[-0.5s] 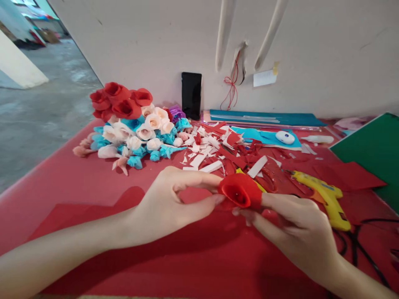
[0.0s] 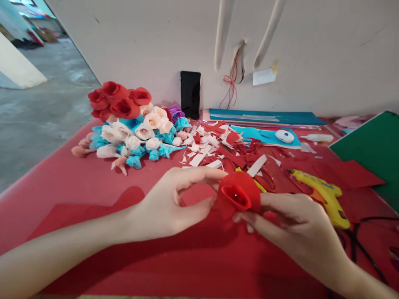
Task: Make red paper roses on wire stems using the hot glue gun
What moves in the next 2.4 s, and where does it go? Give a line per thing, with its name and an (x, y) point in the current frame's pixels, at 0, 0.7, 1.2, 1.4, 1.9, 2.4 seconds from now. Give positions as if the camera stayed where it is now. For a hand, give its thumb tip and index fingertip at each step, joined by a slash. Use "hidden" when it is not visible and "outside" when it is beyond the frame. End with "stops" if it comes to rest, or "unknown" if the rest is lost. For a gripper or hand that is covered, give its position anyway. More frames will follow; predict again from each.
red paper rose on wire stem: (239, 196) (225, 223) (222, 224) (222, 223) (224, 222) (221, 208)
left hand: (213, 198)/(242, 182) (222, 231)/(234, 235) (221, 232)/(235, 235) (222, 232)/(230, 235) (225, 229)/(235, 229) (222, 208)/(228, 208)
right hand: (243, 210)/(239, 218) (241, 235)/(257, 251) (241, 231)/(235, 240) (243, 231)/(238, 239) (316, 173)/(313, 163) unknown

